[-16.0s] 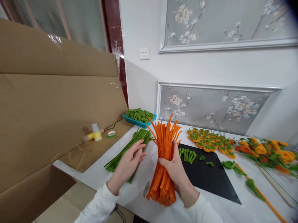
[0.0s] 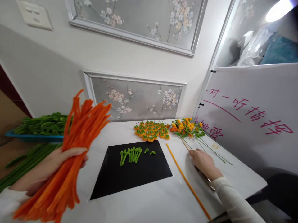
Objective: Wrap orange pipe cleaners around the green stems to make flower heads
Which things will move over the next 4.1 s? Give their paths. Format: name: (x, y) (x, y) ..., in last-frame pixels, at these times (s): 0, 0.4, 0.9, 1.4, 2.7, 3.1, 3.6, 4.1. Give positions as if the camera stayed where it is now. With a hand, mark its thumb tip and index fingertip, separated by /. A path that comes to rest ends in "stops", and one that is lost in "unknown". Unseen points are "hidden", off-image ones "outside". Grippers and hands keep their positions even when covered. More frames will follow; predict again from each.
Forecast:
bundle of orange pipe cleaners: hidden (173, 156) (202, 155) (194, 162) (191, 159) (189, 162) (193, 165) (193, 165)
yellow-orange pipe cleaner: (186, 180) (186, 180) (189, 181) (170, 185) (180, 188) (186, 191) (186, 191) (186, 186)
right hand: (193, 155)/(192, 156) (196, 146)/(190, 144) (199, 171)/(196, 162) (205, 179)/(198, 153) (194, 163)/(191, 151) (190, 163)/(189, 152) (213, 171)/(212, 173) (209, 160)/(209, 165)

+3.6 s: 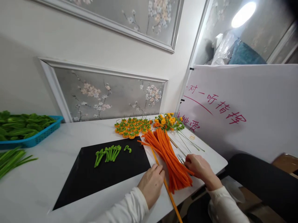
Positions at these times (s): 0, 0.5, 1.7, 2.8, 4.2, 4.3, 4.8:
yellow-orange pipe cleaner: (166, 185) (165, 180) (140, 185) (102, 196) (104, 196) (102, 197) (107, 200)
single orange pipe cleaner: hidden (188, 171) (162, 165) (103, 178) (107, 180) (108, 182) (113, 187)
left hand: (158, 178)/(164, 176) (158, 169)/(159, 166) (141, 170)/(142, 157) (94, 163)/(100, 169) (100, 163)/(106, 169) (102, 164)/(107, 170) (107, 164)/(112, 170)
right hand: (187, 163)/(187, 164) (184, 153)/(184, 158) (161, 167)/(155, 161) (112, 171)/(112, 166) (128, 150)/(127, 147) (151, 147)/(149, 147) (169, 154)/(168, 152)

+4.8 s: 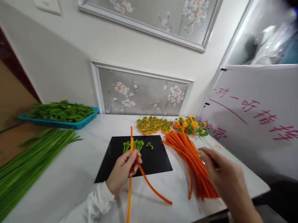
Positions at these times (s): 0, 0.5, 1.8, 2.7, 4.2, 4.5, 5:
yellow-orange pipe cleaner: (130, 183) (122, 184) (109, 192) (115, 184) (113, 184) (110, 187) (110, 188)
single orange pipe cleaner: (142, 172) (138, 174) (138, 159) (146, 150) (146, 152) (174, 168) (163, 150)
left hand: (138, 150)/(140, 157) (134, 155)/(134, 163) (126, 150)/(126, 153) (135, 143)/(134, 150) (137, 147)/(135, 150) (135, 153)/(137, 153) (137, 151)/(134, 153)
right hand: (199, 154)/(196, 152) (130, 149)/(131, 154) (132, 151)/(128, 154) (135, 147)/(133, 146) (140, 146)/(132, 142) (140, 151)/(129, 147) (139, 149)/(136, 149)

